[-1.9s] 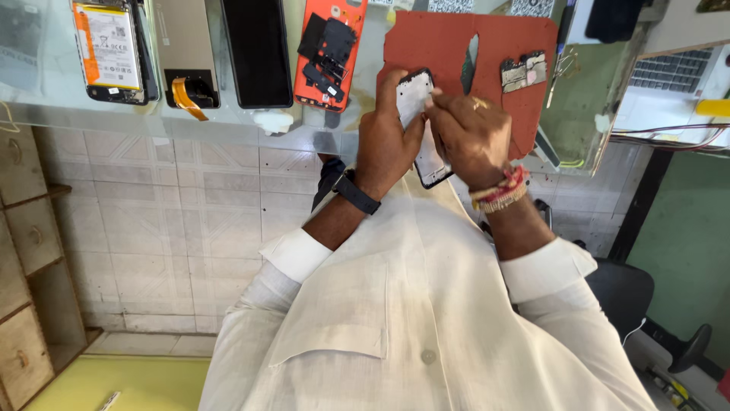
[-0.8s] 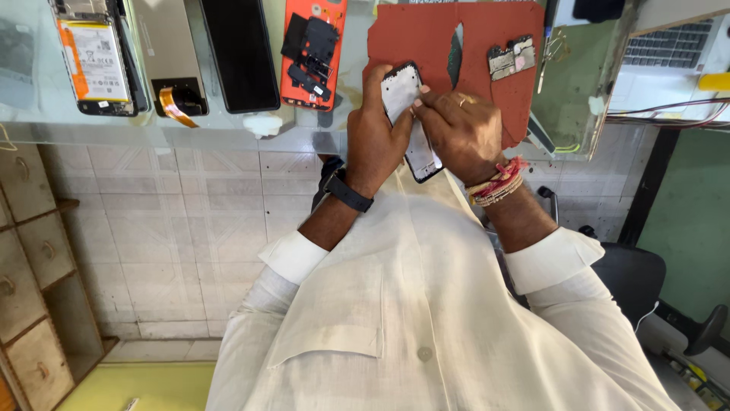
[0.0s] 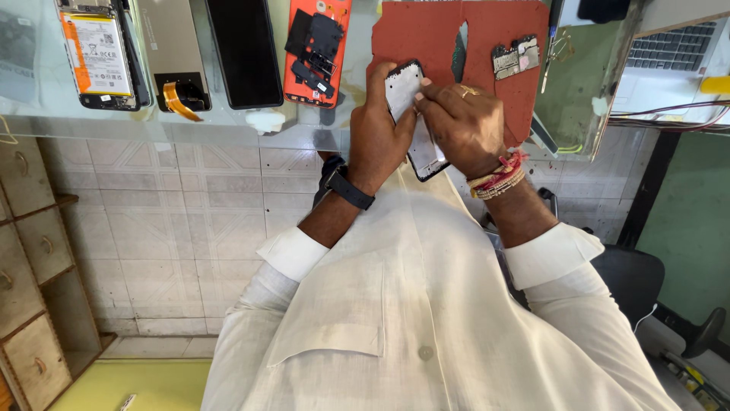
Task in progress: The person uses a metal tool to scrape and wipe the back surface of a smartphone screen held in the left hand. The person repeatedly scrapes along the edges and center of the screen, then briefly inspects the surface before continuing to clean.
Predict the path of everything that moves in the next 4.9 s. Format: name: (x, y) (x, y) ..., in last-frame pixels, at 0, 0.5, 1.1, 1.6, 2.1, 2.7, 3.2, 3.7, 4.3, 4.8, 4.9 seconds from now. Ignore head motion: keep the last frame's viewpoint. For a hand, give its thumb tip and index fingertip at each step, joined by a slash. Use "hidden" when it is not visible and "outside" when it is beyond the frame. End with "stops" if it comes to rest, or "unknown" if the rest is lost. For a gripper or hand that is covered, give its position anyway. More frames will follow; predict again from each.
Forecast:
phone screen frame with silver plate and black rim: (416, 121) (415, 122) (415, 120) (415, 120) (415, 119) (412, 118) (412, 120) (412, 121) (419, 124) (422, 99) (421, 101)
thin metal scraping tool: (433, 142) hidden hidden (433, 140) hidden hidden (429, 139) (428, 139) (506, 79) (466, 73) (473, 73)
left hand: (410, 106)/(391, 63) (409, 107)/(391, 65) (412, 104)/(392, 62) (411, 104)/(392, 62) (413, 102)/(392, 61) (411, 102)/(389, 60) (409, 103)/(388, 61) (412, 103)/(388, 61) (415, 115)/(394, 67) (420, 106)/(407, 65) (418, 108)/(403, 69)
right hand: (422, 103)/(422, 99) (423, 108)/(423, 102) (423, 104)/(424, 102) (422, 101)/(422, 101) (426, 105)/(427, 109) (426, 108)/(427, 110) (419, 101)/(419, 99) (421, 106)/(419, 104) (486, 75)/(476, 71) (433, 81)/(441, 78) (448, 72)/(444, 61)

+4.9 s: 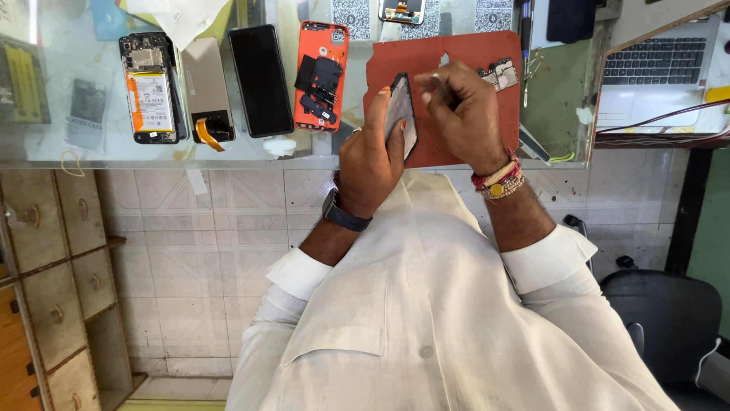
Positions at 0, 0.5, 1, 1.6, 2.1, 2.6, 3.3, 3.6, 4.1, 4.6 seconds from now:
phone screen frame with silver plate and black rim: (400, 116) (379, 128) (403, 151) stops
thin metal scraping tool: (447, 91) (427, 117) (429, 97) (393, 145) (395, 147) (400, 141) (399, 146) (396, 144) (392, 157) (449, 139)
left hand: (400, 124)/(381, 91) (367, 122)/(341, 103) (375, 150)/(368, 130) (377, 151)/(380, 147) stops
right hand: (426, 92)/(421, 84) (410, 120)/(416, 104) (423, 103)/(422, 102) (374, 144)/(371, 137) (376, 148)/(373, 141) (379, 143)/(377, 137) (380, 147)/(376, 140) (377, 144)/(373, 138) (374, 145)/(374, 142) (431, 130)/(431, 129)

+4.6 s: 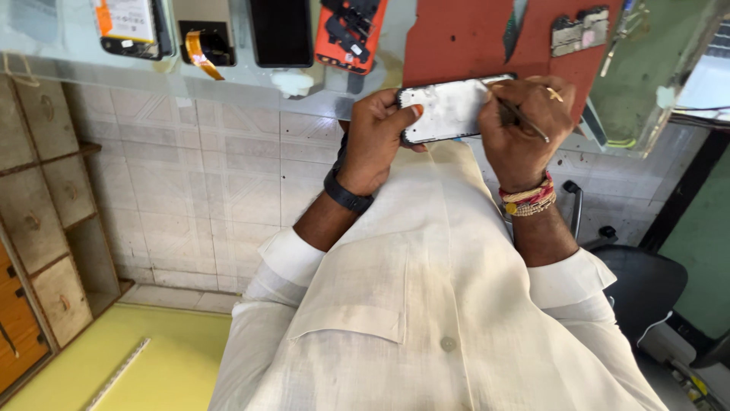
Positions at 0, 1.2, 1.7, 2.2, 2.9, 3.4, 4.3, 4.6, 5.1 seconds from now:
thin metal scraping tool: (517, 112) (489, 84) (491, 85) (477, 137) (463, 91) (455, 94) (434, 134) (489, 125) (511, 115)
right hand: (495, 96)/(499, 95) (454, 81)/(461, 81) (456, 79)/(463, 81) (449, 119)/(449, 120) (433, 92)/(442, 91) (430, 97)/(438, 96) (419, 123)/(418, 121) (466, 98)/(470, 104) (479, 95)/(485, 96)

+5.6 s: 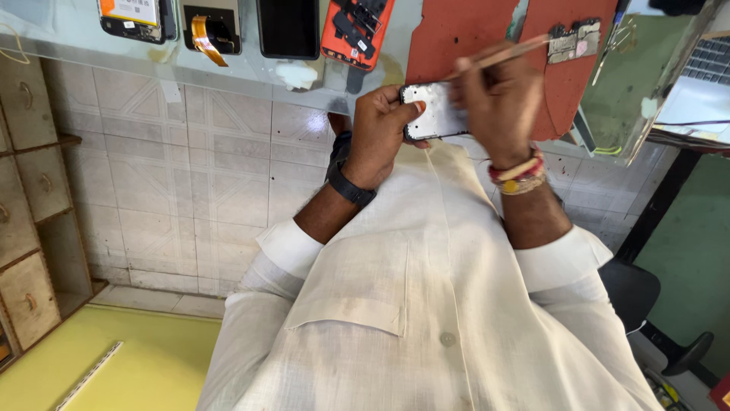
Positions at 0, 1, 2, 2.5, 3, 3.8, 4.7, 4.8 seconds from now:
thin metal scraping tool: (498, 57) (530, 54) (507, 62) (541, 53) (518, 53) (520, 48) (531, 89) (525, 90)
left hand: (421, 104)/(428, 96) (422, 102)/(433, 95) (419, 100)/(430, 97) (418, 102)/(427, 100) (418, 101)/(429, 97) (417, 102)/(428, 96) (442, 102)/(457, 93) (440, 101)/(458, 90)
right hand: (462, 55)/(467, 65) (494, 48)/(496, 57) (475, 59)/(482, 65) (511, 46)/(515, 56) (491, 48)/(497, 58) (486, 47)/(495, 53) (498, 86)/(506, 74) (497, 86)/(503, 75)

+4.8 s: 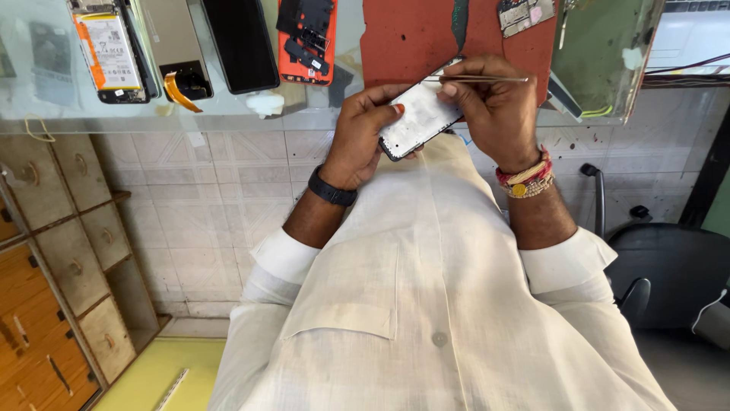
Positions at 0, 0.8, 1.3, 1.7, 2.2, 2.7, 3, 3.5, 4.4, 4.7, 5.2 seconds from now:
phone screen frame with silver plate and black rim: (428, 108) (424, 110) (425, 110) (423, 111) (426, 110) (422, 112) (421, 112) (419, 108) (405, 112) stops
thin metal scraping tool: (477, 79) (482, 49) (485, 39) (474, 39) (492, 36) (460, 58) (459, 55) (503, 56) (434, 44) (442, 88) (423, 105)
left hand: (399, 106)/(417, 91) (397, 108)/(414, 94) (396, 108)/(414, 92) (394, 108)/(411, 94) (395, 108)/(412, 94) (396, 105)/(414, 92) (394, 107)/(411, 92) (385, 115)/(398, 93) (381, 115)/(388, 89) stops
right hand: (448, 81)/(452, 70) (438, 58)/(447, 62) (450, 46)/(462, 47) (445, 42)/(457, 45) (454, 41)/(465, 44) (430, 66)/(442, 69) (427, 62)/(441, 65) (467, 57)/(475, 50) (402, 62)/(409, 60) (409, 83)/(412, 77) (398, 99)/(403, 100)

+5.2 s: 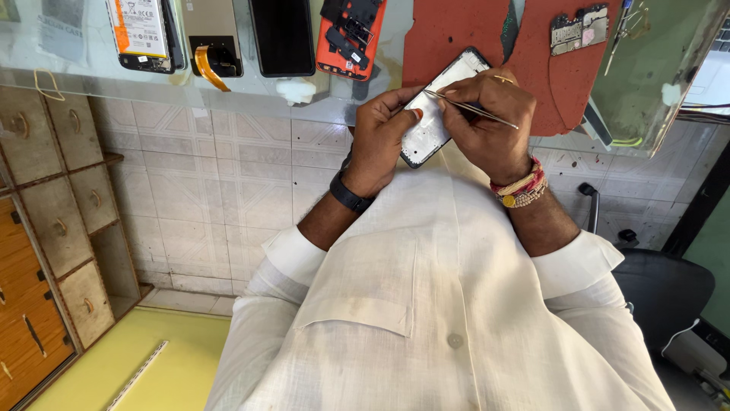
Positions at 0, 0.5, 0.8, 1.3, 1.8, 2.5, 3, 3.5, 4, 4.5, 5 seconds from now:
thin metal scraping tool: (471, 108) (513, 88) (515, 79) (482, 102) (510, 42) (489, 71) (477, 125) (477, 127) (481, 111) (489, 108) (510, 88)
right hand: (445, 98)/(452, 101) (474, 68)/(482, 72) (475, 68)/(482, 70) (450, 95)/(456, 93) (466, 57)/(475, 55) (449, 80)/(462, 79) (441, 109)/(451, 115) (453, 106)/(459, 119) (451, 97)/(461, 101) (462, 90)/(470, 94) (480, 73)/(492, 75)

